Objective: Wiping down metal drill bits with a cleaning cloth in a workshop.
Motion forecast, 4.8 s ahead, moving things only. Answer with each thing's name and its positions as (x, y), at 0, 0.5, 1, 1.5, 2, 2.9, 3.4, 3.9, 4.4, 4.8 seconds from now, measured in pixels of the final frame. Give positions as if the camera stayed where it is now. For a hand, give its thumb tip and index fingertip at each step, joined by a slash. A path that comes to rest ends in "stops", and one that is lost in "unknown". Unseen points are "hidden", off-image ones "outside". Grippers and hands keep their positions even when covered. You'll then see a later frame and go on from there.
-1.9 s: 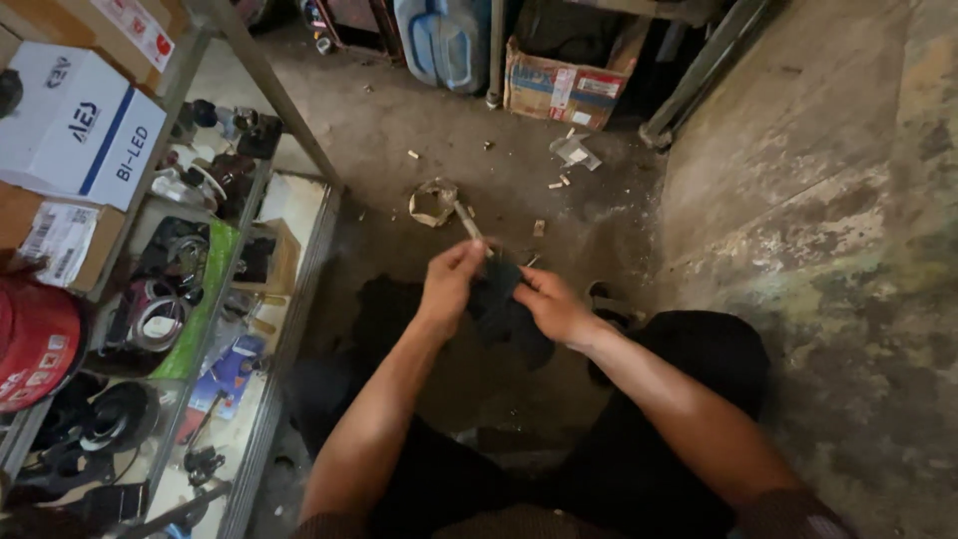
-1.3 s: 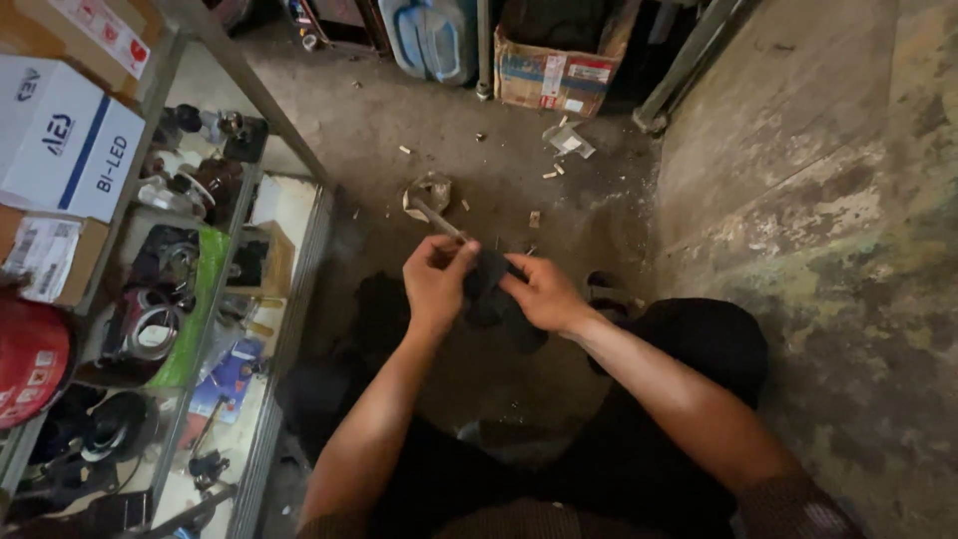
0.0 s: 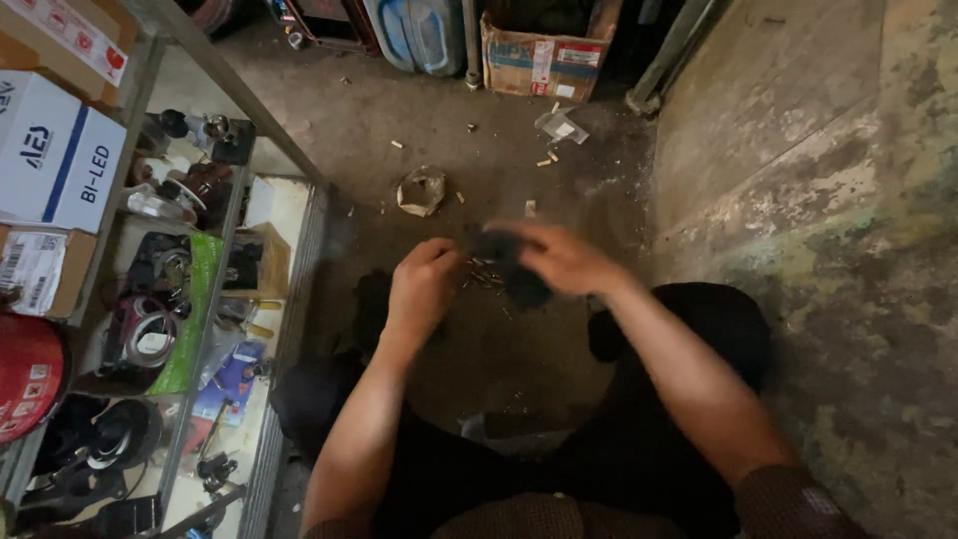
large metal twist drill bit: (467, 255) (440, 227) (436, 233) (451, 238) (471, 246) (413, 236) (450, 253) stops
dark cleaning cloth: (512, 264) (494, 275) (490, 275) (491, 279) (505, 279) (506, 287) (498, 300) stops
left hand: (457, 268)/(462, 255) (459, 255)/(429, 206) (443, 237)/(436, 227) (461, 244)/(466, 232) (480, 247)/(483, 253) (411, 231)/(425, 228) (446, 248)/(459, 250) stops
right hand: (524, 254)/(500, 227) (493, 259)/(479, 256) (491, 259)/(474, 245) (491, 265)/(481, 230) (510, 282)/(516, 248) (512, 285)/(507, 257) (502, 300)/(492, 277) stops

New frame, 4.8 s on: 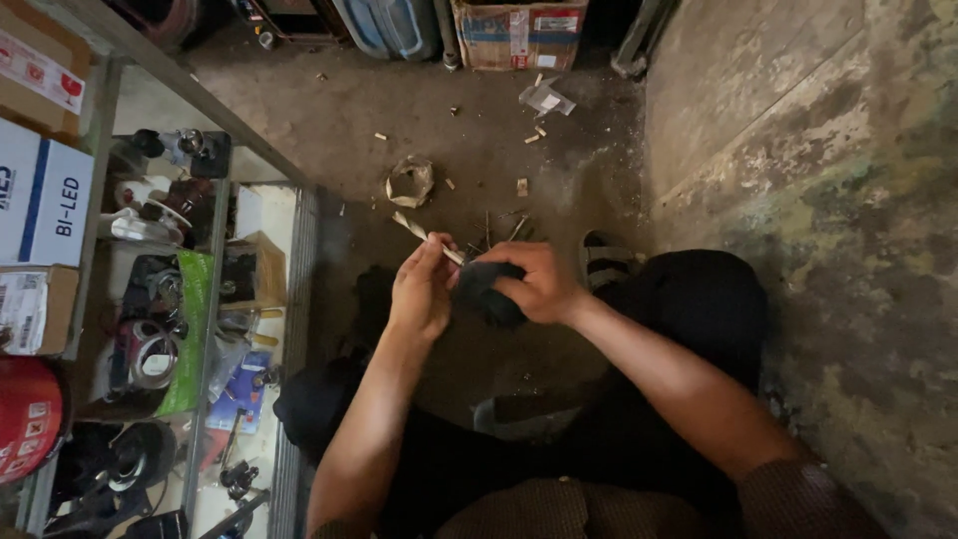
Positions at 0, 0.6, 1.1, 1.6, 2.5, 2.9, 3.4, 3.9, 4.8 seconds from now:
dark cleaning cloth: (489, 290) (494, 288) (493, 286) (498, 313) (488, 282) (482, 275) (481, 270) (486, 281) (486, 277)
left hand: (429, 238)/(445, 240) (458, 247)/(455, 249) (446, 245)/(449, 238) (458, 255)/(466, 245) (461, 252)/(460, 251) (453, 245)/(443, 258) (453, 244)/(451, 246) (454, 243)/(463, 239) (442, 243)/(440, 232)
right hand: (489, 280)/(476, 265) (492, 265)/(479, 258) (498, 259)/(481, 255) (492, 287)/(471, 284) (485, 275)/(481, 276) (482, 278)/(484, 254) (482, 276)/(486, 263) (484, 277)/(485, 274) (484, 272)/(477, 251)

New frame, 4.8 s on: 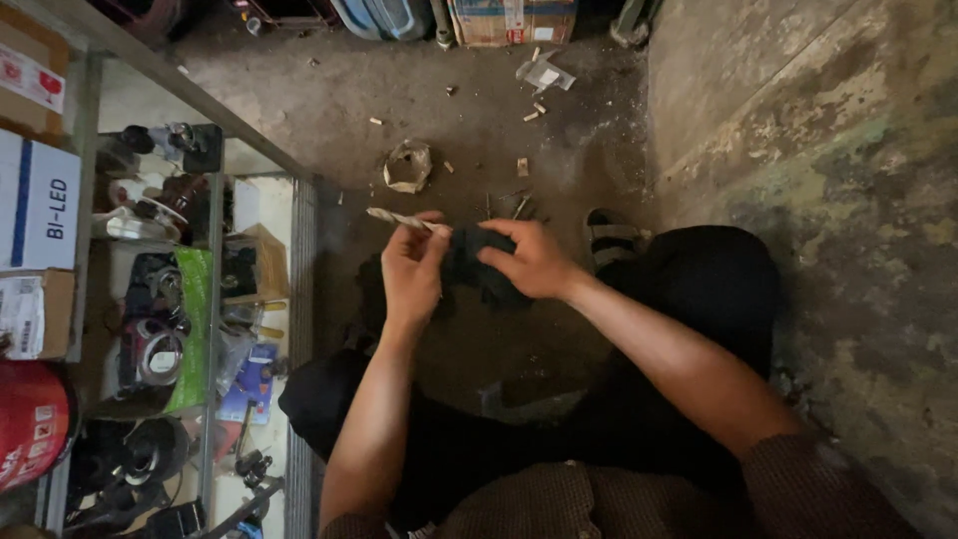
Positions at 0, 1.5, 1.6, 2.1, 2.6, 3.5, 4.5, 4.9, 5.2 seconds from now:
large metal twist drill bit: (419, 225) (451, 252) (452, 242) (478, 217) (487, 209) (499, 212) (499, 237) stops
dark cleaning cloth: (485, 262) (487, 277) (488, 278) (499, 269) (504, 257) (512, 252) (516, 243) (519, 235) (522, 232)
left hand: (438, 229)/(437, 218) (433, 228)/(448, 233) (440, 230)/(453, 232) (459, 236)/(449, 233) (484, 254)/(471, 248) (492, 261)/(489, 258) (496, 267)/(500, 267) (491, 262)/(496, 264) (477, 260)/(490, 283)
right hand: (482, 257)/(474, 236) (481, 255)/(469, 258) (478, 271)/(469, 269) (489, 241)/(474, 240) (501, 227)/(488, 227) (514, 216)/(503, 221) (518, 210)/(506, 212) (525, 203)/(514, 207) (543, 193)/(528, 199)

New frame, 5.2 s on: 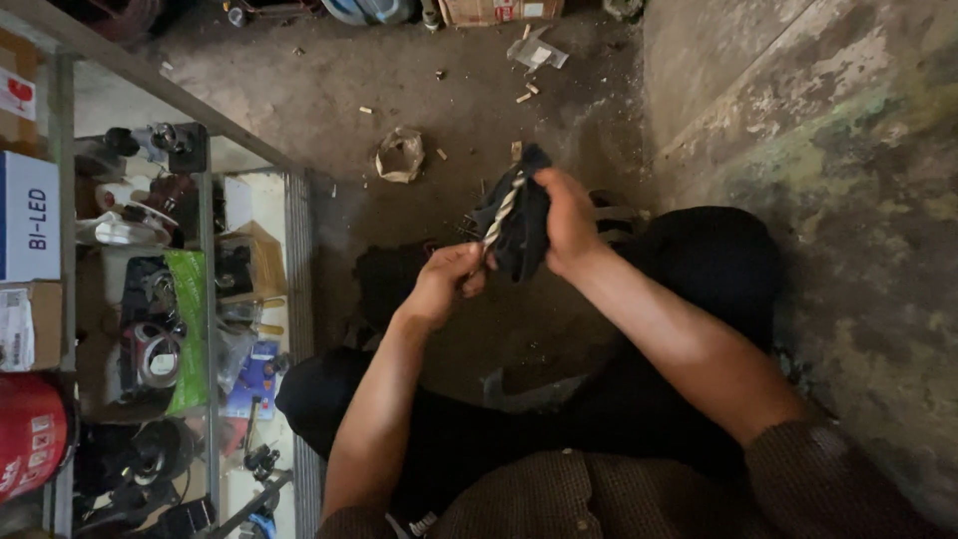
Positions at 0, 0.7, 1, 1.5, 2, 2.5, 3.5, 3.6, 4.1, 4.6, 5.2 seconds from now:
large metal twist drill bit: (498, 222) (479, 227) (487, 231) (467, 225) (462, 229) (481, 233) (479, 227) (476, 230) (474, 218) (485, 238) (484, 231)
dark cleaning cloth: (521, 216) (521, 218) (529, 205) (512, 211) (523, 224) (536, 215) (519, 199) (523, 206) (523, 190) (501, 211) (512, 221)
left hand: (476, 245)/(489, 268) (451, 240)/(459, 257) (455, 247)/(465, 263) (453, 239)/(454, 237) (435, 239)/(435, 248) (457, 251)/(447, 277) (462, 246)/(462, 275) (461, 246)/(462, 276) (458, 238)/(462, 271) (464, 245)/(467, 283) (476, 247)/(471, 266)
right hand: (542, 175)/(526, 182) (530, 183)/(510, 183) (550, 162)/(520, 175) (511, 196)/(506, 188) (514, 209)/(506, 201) (550, 174)/(534, 176) (531, 197)/(516, 167) (528, 200)/(512, 169) (546, 157)/(532, 136) (519, 193)/(504, 157) (512, 208)/(503, 171)

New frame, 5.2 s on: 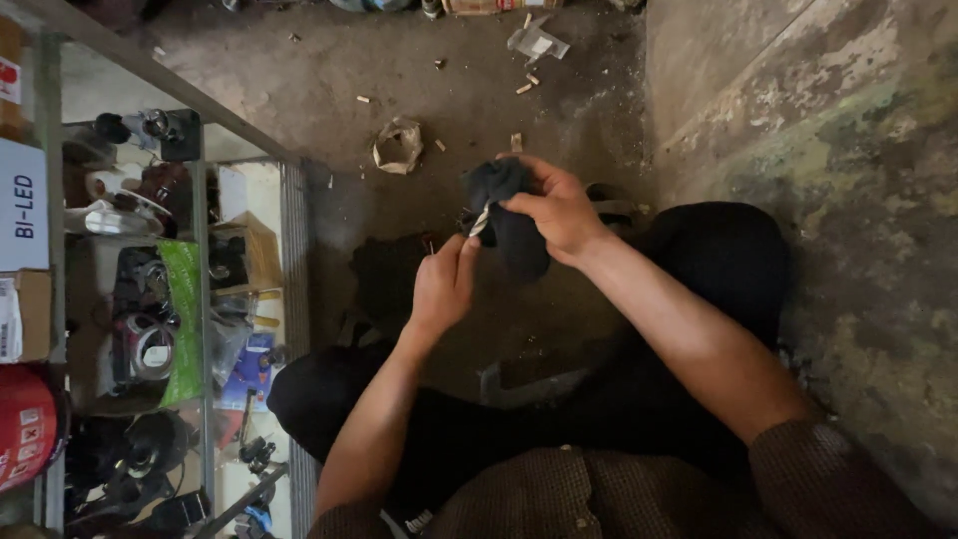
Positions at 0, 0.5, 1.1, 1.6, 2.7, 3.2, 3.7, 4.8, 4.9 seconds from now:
large metal twist drill bit: (479, 225) (468, 222) (430, 215) (470, 218) (424, 209) (451, 241) (457, 253) (450, 235) (447, 236)
dark cleaning cloth: (507, 214) (505, 209) (513, 203) (483, 243) (498, 195) (481, 254) (483, 255) (499, 220) (500, 215)
left hand: (471, 240)/(467, 260) (460, 233)/(451, 246) (382, 211)/(396, 203) (457, 228)/(454, 210) (411, 222)/(400, 197) (445, 257)/(438, 245) (453, 261)/(440, 254) (449, 245)/(432, 247) (448, 243)/(433, 247)
right hand: (508, 201)/(498, 163) (516, 191)/(504, 166) (519, 193)/(512, 175) (475, 242)/(467, 214) (511, 197)/(489, 184) (489, 256)/(458, 226) (478, 267)/(474, 244) (485, 206)/(487, 201) (494, 188)/(494, 196)

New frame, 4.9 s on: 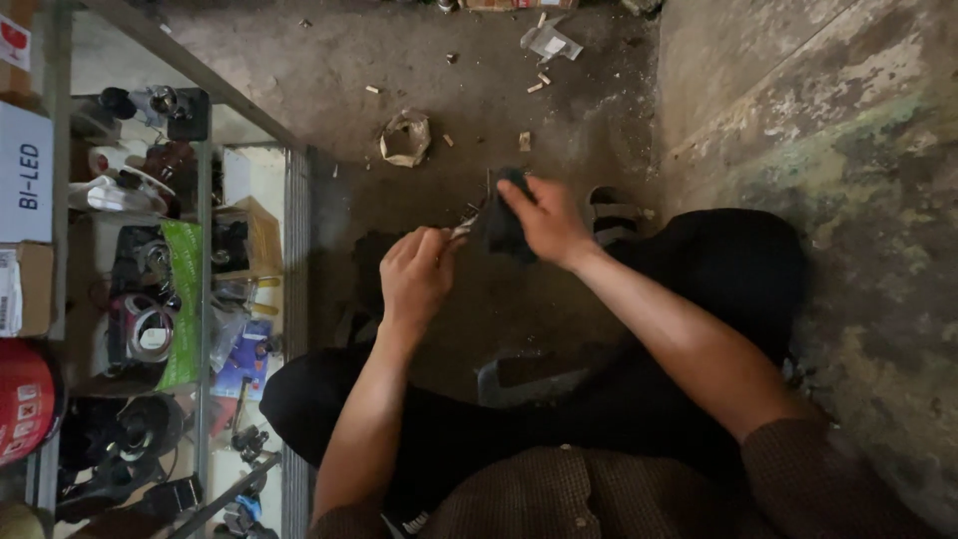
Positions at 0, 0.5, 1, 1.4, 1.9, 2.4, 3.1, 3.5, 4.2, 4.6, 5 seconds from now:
large metal twist drill bit: (458, 234) (460, 219) (475, 239) (478, 250) (481, 248) (474, 229) (480, 225) (501, 228) (481, 212) (481, 220) (467, 212)
dark cleaning cloth: (510, 216) (514, 204) (525, 214) (523, 228) (516, 223) (492, 231) (498, 228) (511, 227) (507, 222) (506, 223) (534, 193)
left hand: (458, 240)/(443, 243) (454, 233)/(440, 237) (462, 244)/(457, 261) (466, 252)/(459, 265) (467, 252)/(463, 265) (464, 236)/(463, 251) (478, 238)/(472, 250) (486, 241)/(482, 242) (464, 230)/(460, 223) (472, 241)/(474, 241) (445, 235)/(449, 239)
right hand: (506, 189)/(505, 197) (529, 170)/(513, 164) (535, 187)/(520, 195) (523, 204)/(512, 207) (522, 190)/(502, 194) (496, 205)/(485, 187) (503, 202)/(487, 199) (525, 189)/(509, 184) (522, 188)/(502, 183) (534, 174)/(507, 180) (568, 147)/(537, 151)

